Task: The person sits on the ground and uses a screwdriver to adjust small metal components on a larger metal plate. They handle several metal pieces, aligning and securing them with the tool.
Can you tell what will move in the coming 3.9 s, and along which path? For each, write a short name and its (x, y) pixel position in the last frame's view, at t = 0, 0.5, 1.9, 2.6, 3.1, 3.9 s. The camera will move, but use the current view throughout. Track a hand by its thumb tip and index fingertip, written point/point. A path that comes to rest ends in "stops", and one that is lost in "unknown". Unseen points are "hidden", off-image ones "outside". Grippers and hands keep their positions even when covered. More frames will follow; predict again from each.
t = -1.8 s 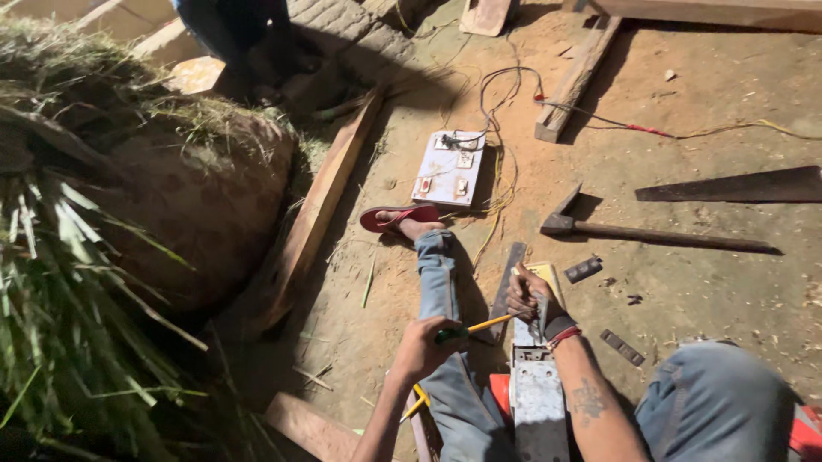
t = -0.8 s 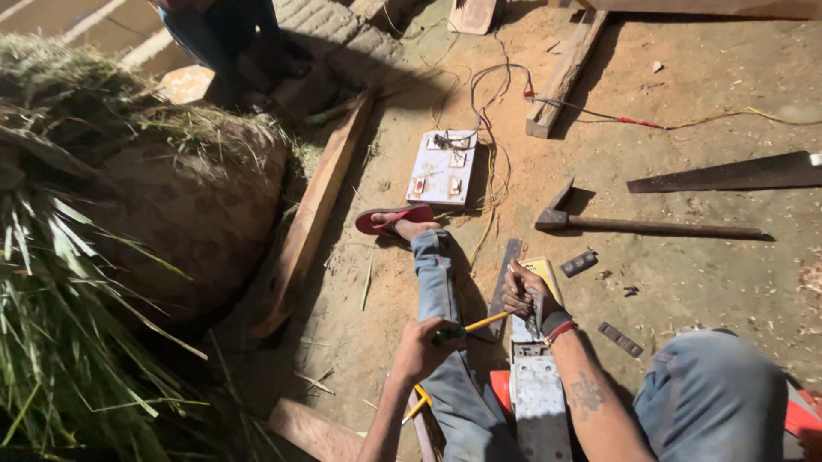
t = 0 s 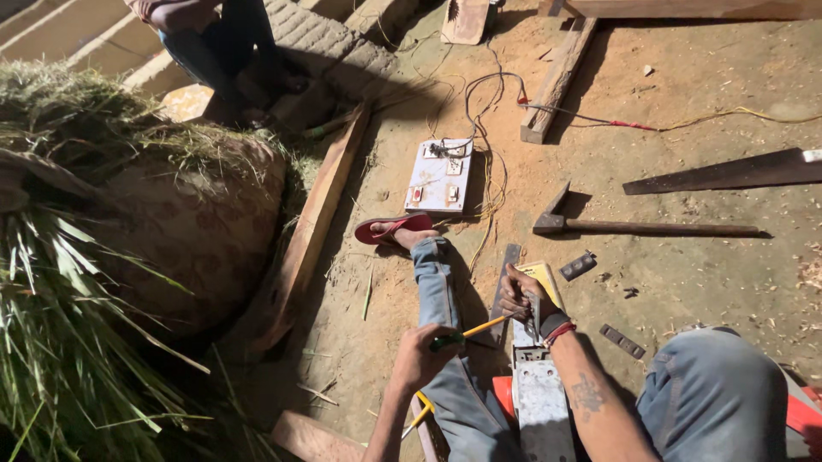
screwdriver with green handle and yellow shaft: (466, 334) (445, 314) (510, 336) (507, 321) (496, 304) (491, 318)
flat metal planer blade with holes: (534, 316) (507, 272) (590, 285) (592, 284) (601, 265) (590, 277)
left hand: (457, 347)/(457, 336) (435, 338)/(432, 318) (493, 353)/(486, 340) (496, 335)/(487, 325) (486, 312)/(492, 323) (491, 322)/(467, 310)
right hand: (509, 260)/(513, 293) (462, 231)/(474, 259) (543, 228)/(559, 265) (549, 228)/(560, 267) (567, 202)/(571, 240) (556, 226)/(562, 262)

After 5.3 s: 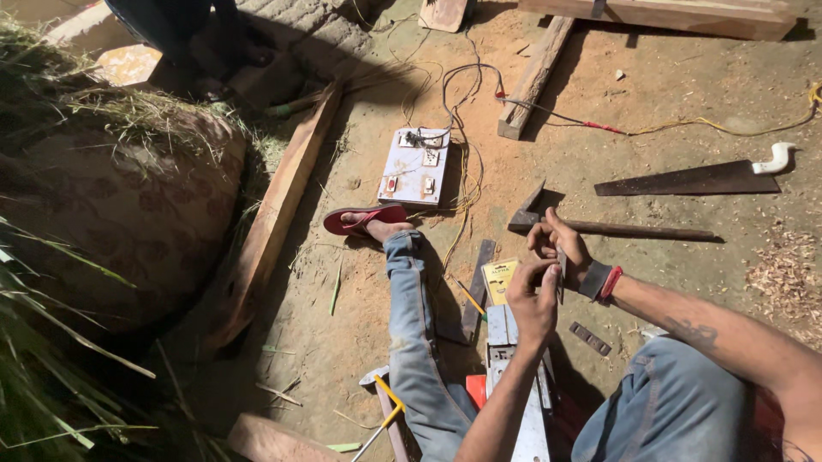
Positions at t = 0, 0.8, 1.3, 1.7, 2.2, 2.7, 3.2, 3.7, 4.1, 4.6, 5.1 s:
flat metal planer blade with holes: (560, 272) (562, 273) (558, 278) (558, 279) (559, 278) (555, 282) (557, 278) (560, 274) (560, 270) (554, 294) (553, 293)
left hand: (554, 269)/(552, 262) (554, 266)/(553, 260) (547, 261)/(550, 258) (548, 274)/(548, 274) (552, 270)/(551, 270) (547, 269)/(546, 271) (548, 269)/(547, 266) (547, 269)/(547, 275) (522, 272)/(528, 276) (519, 257)/(514, 255) (513, 254)/(511, 252)
right hand: (548, 203)/(529, 243) (551, 207)/(531, 239) (548, 206)/(528, 236) (553, 214)/(534, 243) (549, 214)/(530, 245) (548, 212)/(529, 244) (548, 211)/(529, 244) (551, 208)/(535, 241) (550, 211)/(533, 244) (519, 241)/(519, 257) (521, 243)/(512, 256)

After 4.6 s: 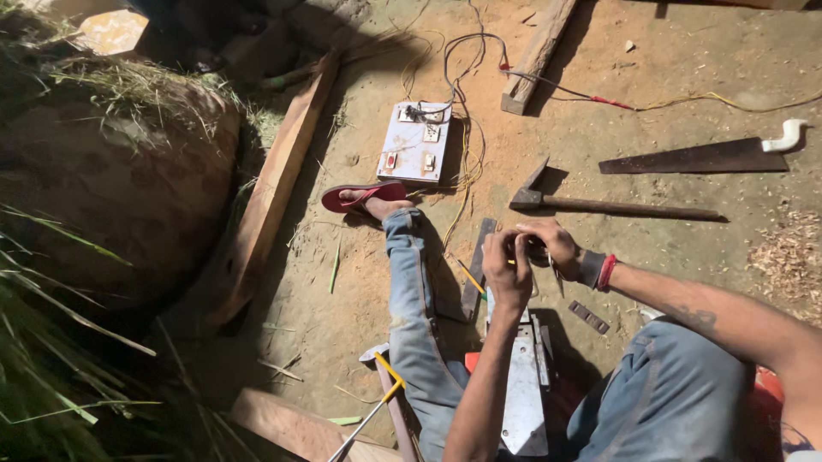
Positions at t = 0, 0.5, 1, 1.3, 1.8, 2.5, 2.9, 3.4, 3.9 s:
flat metal planer blade with holes: (555, 273) (554, 272) (561, 260) (563, 257) (563, 252) (564, 254) (562, 252) (564, 244) (559, 245)
left hand: (521, 236)/(516, 234) (515, 233)/(513, 231) (514, 222)/(476, 190) (465, 175)/(457, 162) (435, 275)/(422, 272) (428, 111)/(353, 49) (495, 191)/(441, 141) (570, 260)/(563, 246) (560, 252)/(555, 247)
right hand: (521, 220)/(521, 237) (523, 222)/(513, 235) (542, 200)/(543, 221) (546, 196)/(547, 218) (547, 192)/(549, 214) (548, 194)/(549, 214) (549, 190)/(550, 211) (558, 185)/(558, 204) (558, 186)/(556, 201)

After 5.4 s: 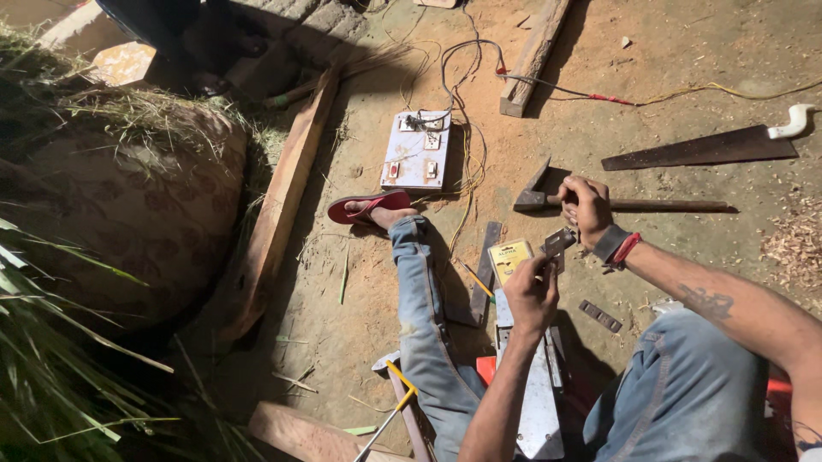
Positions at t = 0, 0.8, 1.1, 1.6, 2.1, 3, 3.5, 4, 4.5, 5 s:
flat metal planer blade with holes: (554, 258) (549, 260) (548, 263) (546, 265) (542, 270) (500, 302) (488, 305) (485, 295) (460, 291) (466, 304)
left hand: (552, 264)/(548, 257) (547, 269)/(541, 262) (546, 271)/(540, 265) (545, 273)/(539, 269) (541, 278)/(535, 272) (499, 313)/(493, 312) (490, 312)/(492, 314) (491, 303)/(493, 303) (459, 294)/(448, 272) (469, 293)/(446, 274)
right hand: (569, 178)/(565, 197) (570, 177)/(563, 192) (573, 176)/(565, 192) (575, 175)/(565, 190) (576, 170)/(570, 182) (628, 165)/(613, 176) (581, 204)/(583, 216) (562, 238)/(568, 244) (598, 298)/(615, 297) (574, 310)/(600, 295)

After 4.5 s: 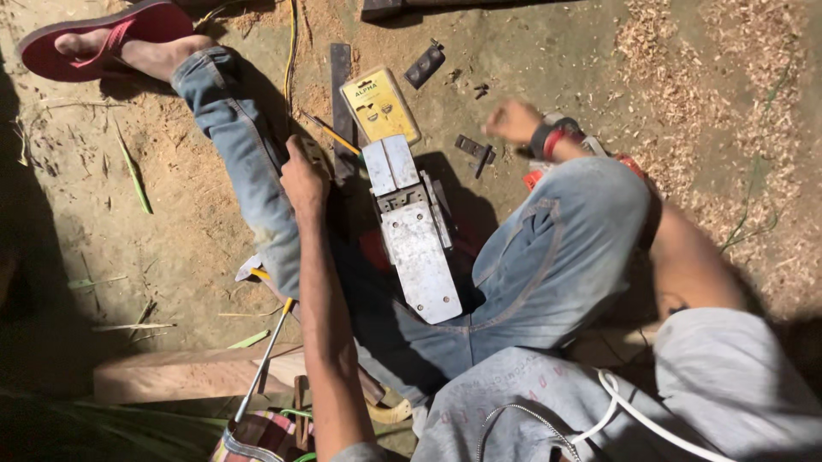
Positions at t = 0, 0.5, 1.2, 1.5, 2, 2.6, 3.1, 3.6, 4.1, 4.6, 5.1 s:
flat metal planer blade with holes: (317, 157) (330, 172) (325, 170) (325, 170) (325, 170) (325, 170) (325, 170) (325, 170) (325, 170) (325, 170) hidden
dark slotted metal bracket: (475, 151) (474, 149) (468, 148) (476, 149) (467, 129) (393, 83) (355, 111) (372, 137) (373, 121) (366, 99) (421, 79)
left hand: (315, 153)/(292, 126) (328, 149)/(291, 130) outside unknown
right hand: (469, 126)/(483, 119) (446, 144)/(469, 120) (454, 142)/(466, 133) (453, 145)/(462, 142) (445, 114)/(444, 120) (389, 94)/(375, 81) (366, 107)/(356, 92) (373, 131)/(366, 115) (368, 112)/(375, 119) (367, 91)/(371, 93) (403, 47)/(425, 60)

